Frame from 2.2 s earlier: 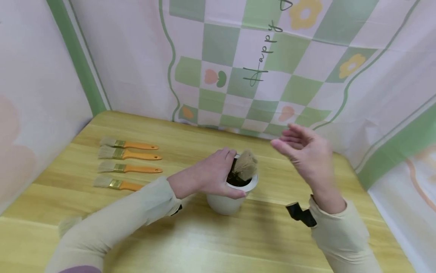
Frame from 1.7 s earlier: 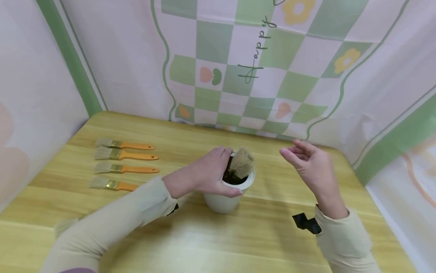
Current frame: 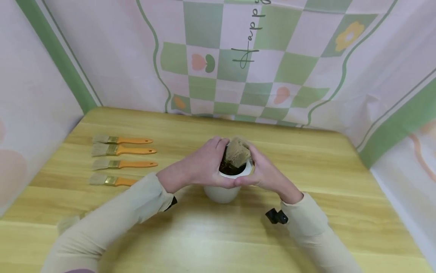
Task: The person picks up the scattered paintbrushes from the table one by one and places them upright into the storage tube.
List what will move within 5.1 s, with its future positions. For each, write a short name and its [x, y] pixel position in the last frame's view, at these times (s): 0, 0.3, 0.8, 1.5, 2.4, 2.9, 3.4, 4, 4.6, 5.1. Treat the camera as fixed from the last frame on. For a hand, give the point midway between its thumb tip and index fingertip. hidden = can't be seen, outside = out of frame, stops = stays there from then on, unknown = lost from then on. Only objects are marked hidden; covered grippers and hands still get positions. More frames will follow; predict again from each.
narrow orange-handled paintbrush: [120, 140] [120, 140] [120, 140] [120, 140] [134, 138] [132, 148] [136, 136] [159, 119] [194, 104] [196, 109]
left hand: [243, 162] [241, 162] [179, 149] [134, 142] [124, 133] [122, 139] [142, 132] [169, 122] [204, 109] [207, 116]

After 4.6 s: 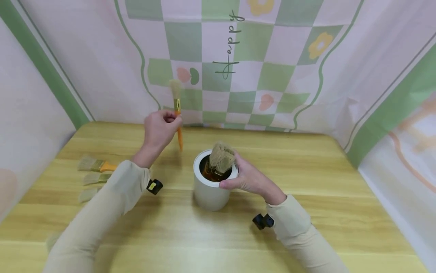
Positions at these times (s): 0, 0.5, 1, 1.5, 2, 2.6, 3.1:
narrow orange-handled paintbrush: [178, 114] [178, 119] [192, 116] [205, 131] [212, 143] [216, 150] [227, 168]
left hand: [188, 118] [190, 125] [206, 124] [217, 139] [222, 152] [226, 158] [207, 149]

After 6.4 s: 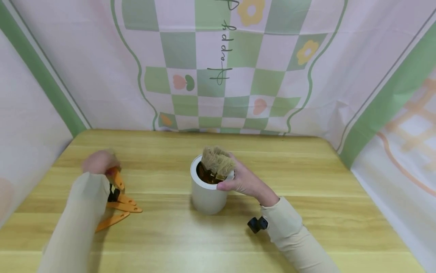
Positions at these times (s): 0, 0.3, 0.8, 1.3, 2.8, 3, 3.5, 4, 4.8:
wide orange-handled paintbrush: [114, 172] [123, 153] [128, 147] [135, 135] [186, 125] [196, 130] [207, 140] [212, 151] [220, 172]
left hand: [126, 168] [134, 158] [140, 154] [147, 144] [198, 136] [208, 140] [218, 150] [220, 158] [193, 151]

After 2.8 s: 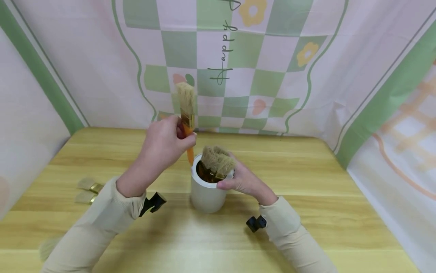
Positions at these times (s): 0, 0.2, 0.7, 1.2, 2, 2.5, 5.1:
wide orange-handled paintbrush: [187, 125] [197, 131] [207, 141] [212, 151] [220, 172] stops
left hand: [199, 136] [209, 141] [219, 151] [221, 158] [194, 152] [184, 155] unknown

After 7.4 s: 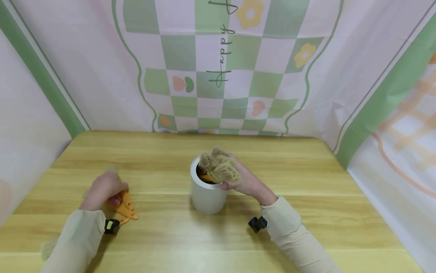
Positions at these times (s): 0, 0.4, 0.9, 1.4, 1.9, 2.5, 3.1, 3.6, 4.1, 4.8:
narrow orange-handled paintbrush: hidden [120, 182] [122, 172] [136, 159] [155, 151] [162, 146] [180, 147] [186, 148] [190, 149] [203, 164]

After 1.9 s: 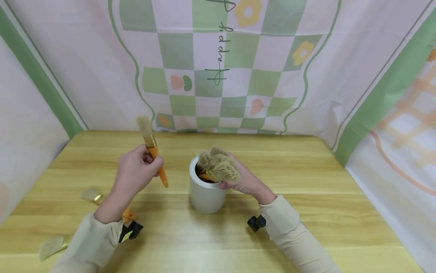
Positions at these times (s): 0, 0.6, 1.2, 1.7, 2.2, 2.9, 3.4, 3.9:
narrow orange-handled paintbrush: [153, 150] [161, 145] [178, 146] [185, 147] [189, 148] [201, 163] stops
left hand: [166, 160] [177, 153] [193, 152] [199, 154] [205, 155] [203, 156] [158, 183] [118, 200]

